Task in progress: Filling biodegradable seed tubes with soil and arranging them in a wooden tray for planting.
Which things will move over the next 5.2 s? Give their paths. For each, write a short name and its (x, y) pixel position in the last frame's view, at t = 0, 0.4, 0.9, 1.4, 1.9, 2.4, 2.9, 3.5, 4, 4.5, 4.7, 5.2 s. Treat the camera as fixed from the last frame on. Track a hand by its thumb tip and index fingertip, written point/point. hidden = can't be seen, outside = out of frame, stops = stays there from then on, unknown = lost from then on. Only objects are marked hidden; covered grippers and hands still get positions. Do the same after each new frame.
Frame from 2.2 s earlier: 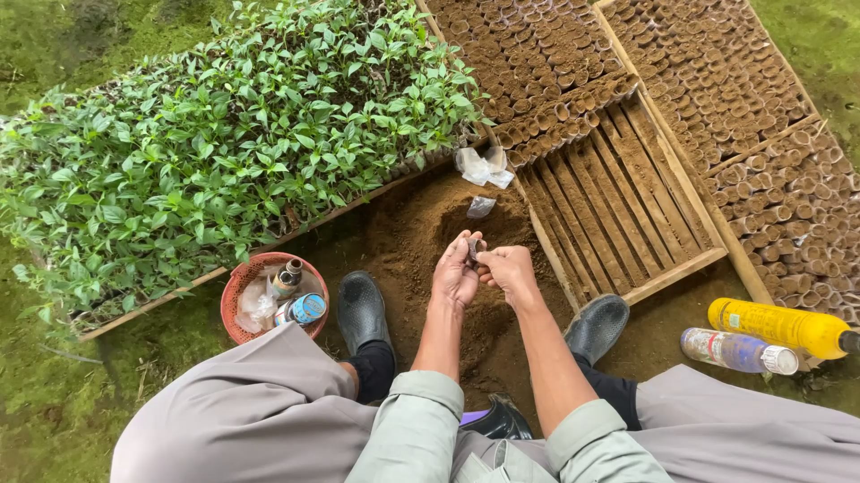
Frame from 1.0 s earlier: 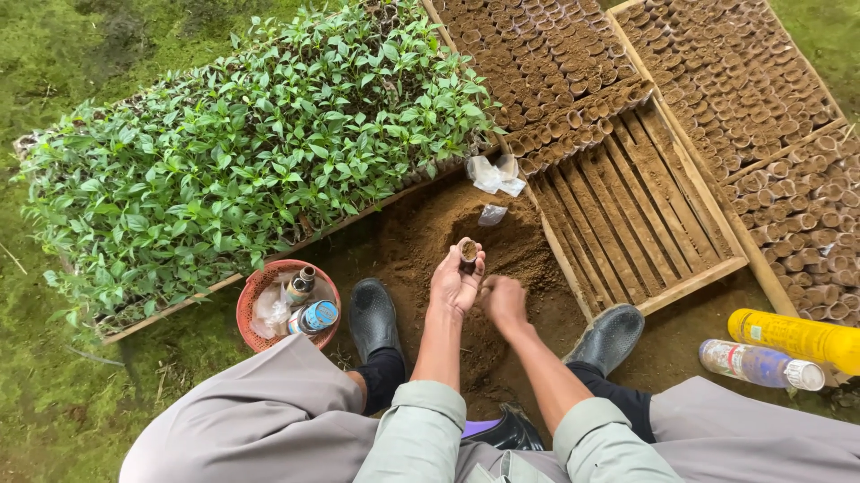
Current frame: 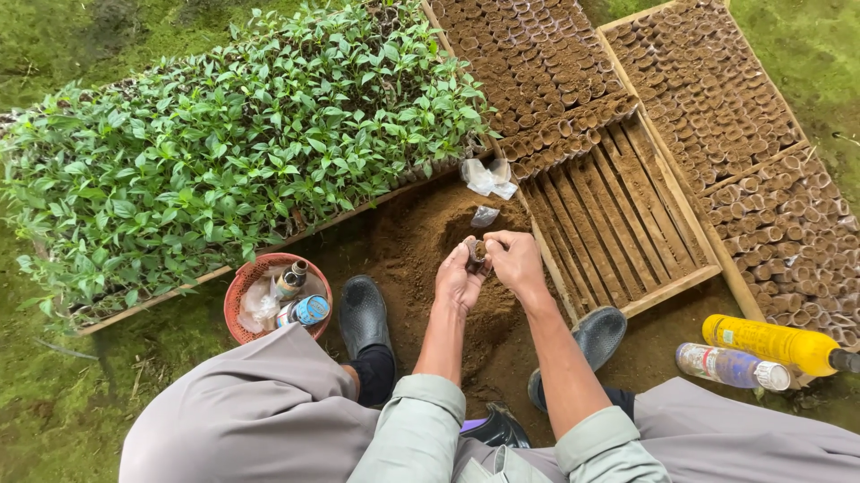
small soil-filled seed tube: (476, 252) (476, 251) (470, 250) (472, 249) (487, 252) (488, 250) (494, 250) (517, 258) (579, 229) (623, 155) (615, 148) (610, 147)
left hand: (461, 243)/(468, 237) (461, 242)/(472, 238) (453, 245)/(464, 242) (455, 245)/(467, 243) (469, 246)/(478, 242) (474, 245)/(481, 238) (480, 245)/(488, 235) (499, 250)/(510, 242) (566, 231)/(562, 228) (592, 195)/(578, 194) (592, 191)/(579, 192) (582, 202)/(573, 201)
right hand: (490, 244)/(483, 238) (478, 243)/(487, 237) (484, 263)/(489, 258) (481, 289)/(478, 288) (491, 247)/(488, 237) (485, 248)/(493, 244) (495, 243)/(510, 238) (530, 247)/(532, 247) (593, 227)/(593, 225) (621, 163)/(621, 160) (609, 158)/(608, 153) (608, 159)/(615, 154)

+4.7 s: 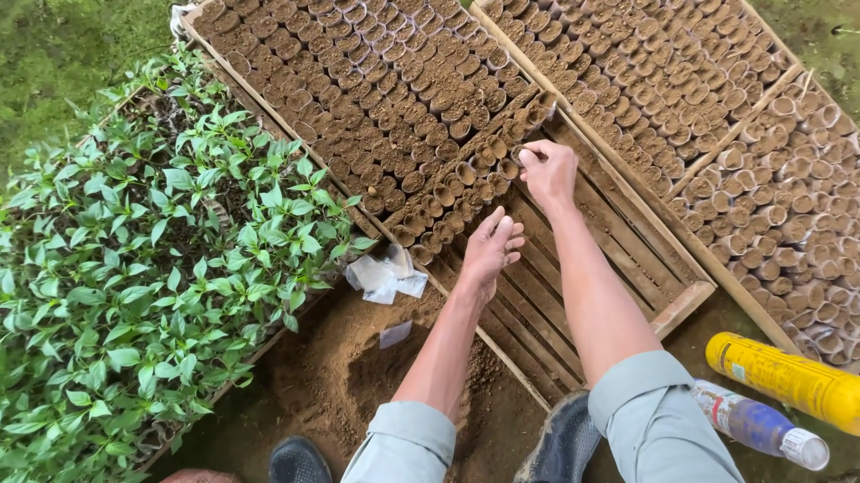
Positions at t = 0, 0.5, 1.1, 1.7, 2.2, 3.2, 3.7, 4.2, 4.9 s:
small translucent seed tube: (395, 334) (395, 334) (395, 334) (377, 349) (378, 388) (407, 417) (417, 408) (409, 404) (395, 394)
left hand: (508, 218)/(499, 209) (497, 242)/(492, 231) (411, 357)/(417, 355) (379, 350)/(371, 338) (381, 350)/(386, 348) (422, 395)/(412, 377) (405, 371)/(406, 362) (415, 379)/(414, 373) (401, 370)/(397, 364)
right hand: (523, 155)/(521, 149) (522, 158)/(530, 145) (413, 308)/(412, 294) (398, 334)/(400, 322) (402, 369)/(401, 356) (411, 373)/(414, 369) (425, 373)/(424, 368) (411, 368)/(416, 363) (404, 365)/(401, 365)

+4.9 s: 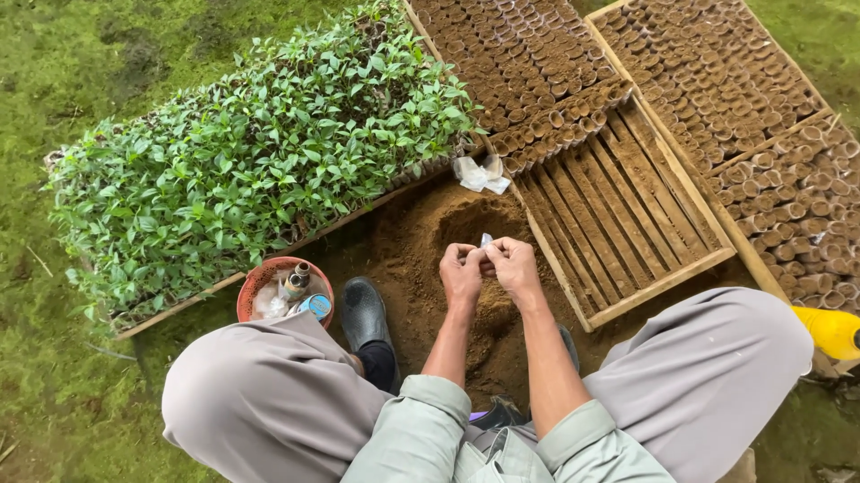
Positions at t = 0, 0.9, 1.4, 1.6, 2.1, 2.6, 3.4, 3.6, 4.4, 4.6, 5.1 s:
small translucent seed tube: (485, 243) (483, 246) (477, 242) (477, 243) (481, 246) (484, 253) (469, 249) stops
left hand: (481, 252)/(478, 249) (468, 251)/(468, 248) (479, 254)/(471, 244) (479, 255)/(475, 245) (477, 256)/(479, 257) (475, 260)/(477, 261) (462, 254)/(462, 256) (459, 253)/(460, 255) (468, 255)/(468, 256) (470, 254)/(471, 256) (476, 252)/(478, 253)
right hand: (485, 246)/(481, 249) (485, 240)/(481, 248) (483, 245)/(478, 255) (480, 249)/(479, 257) (480, 255)/(483, 257) (488, 262)/(489, 264) (475, 293)/(488, 269) (475, 291)/(477, 288) (481, 247)/(479, 240) (481, 247)/(480, 240) (486, 242)/(485, 236)

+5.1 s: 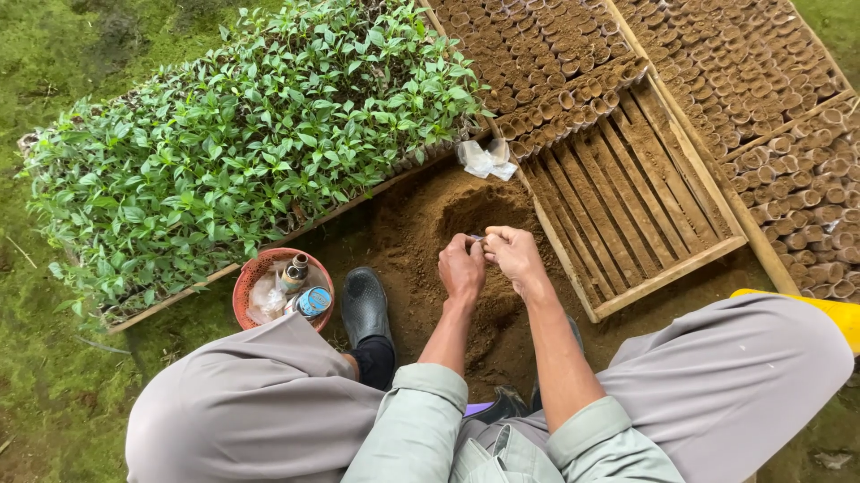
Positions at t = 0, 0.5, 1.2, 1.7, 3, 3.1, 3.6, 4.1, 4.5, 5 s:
left hand: (480, 246)/(481, 246) (481, 249)/(484, 247) (463, 245)/(471, 244) (465, 237)/(468, 229) (449, 233)/(455, 227) (450, 235)/(456, 228) (453, 237)/(459, 231) (457, 237)/(462, 230) stops
right hand: (490, 235)/(489, 229) (492, 259)/(484, 249) (483, 262)/(479, 257) (475, 261)/(469, 249) (486, 259)/(487, 251) (493, 241)/(494, 234) (483, 230)/(479, 223) (479, 233)/(473, 225) (475, 236)/(468, 225) (470, 257)/(467, 249)

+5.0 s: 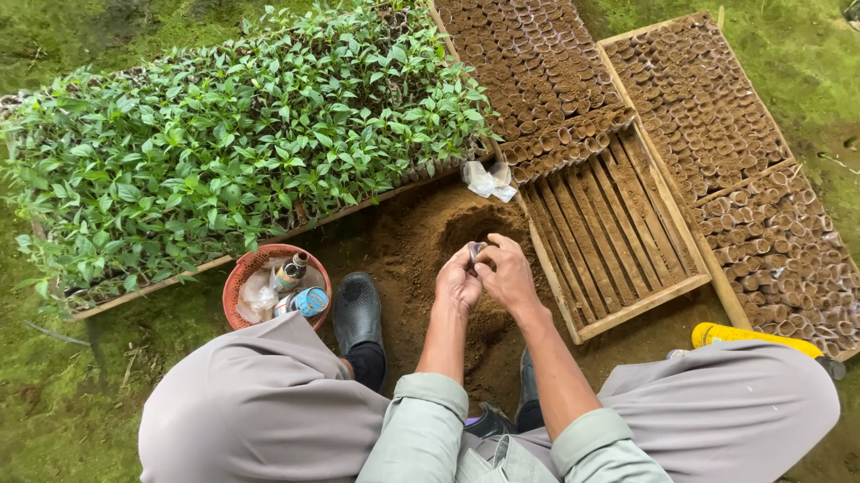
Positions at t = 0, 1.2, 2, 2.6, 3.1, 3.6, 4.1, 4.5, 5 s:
left hand: (469, 246)/(470, 242) (470, 253)/(476, 253) (460, 246)/(472, 242) (465, 246)/(473, 243) (446, 238)/(461, 238) (444, 232)/(463, 231) (460, 238)/(471, 239) stops
right hand: (479, 267)/(477, 259) (482, 270)/(483, 265) (481, 265)/(481, 260) (475, 264)/(475, 258) (463, 269)/(481, 237) (484, 269)/(486, 260) (506, 234)/(502, 229) stops

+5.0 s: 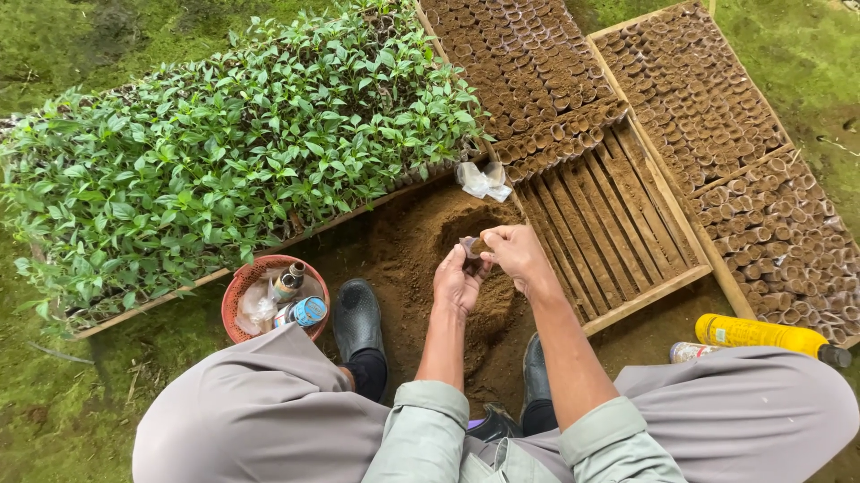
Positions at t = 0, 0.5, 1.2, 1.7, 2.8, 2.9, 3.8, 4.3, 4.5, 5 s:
small translucent seed tube: (472, 248) (472, 249) (458, 252) (454, 244) (475, 250) (475, 250) (478, 247) (465, 249) stops
right hand: (490, 233)/(484, 230) (475, 257)/(471, 245) (488, 241)/(489, 230) (458, 286)/(467, 257) (495, 239)/(491, 231) (495, 238)/(490, 231) (478, 243)/(485, 239) (474, 282)/(479, 282) (469, 295)/(468, 293) (492, 245)/(494, 239)

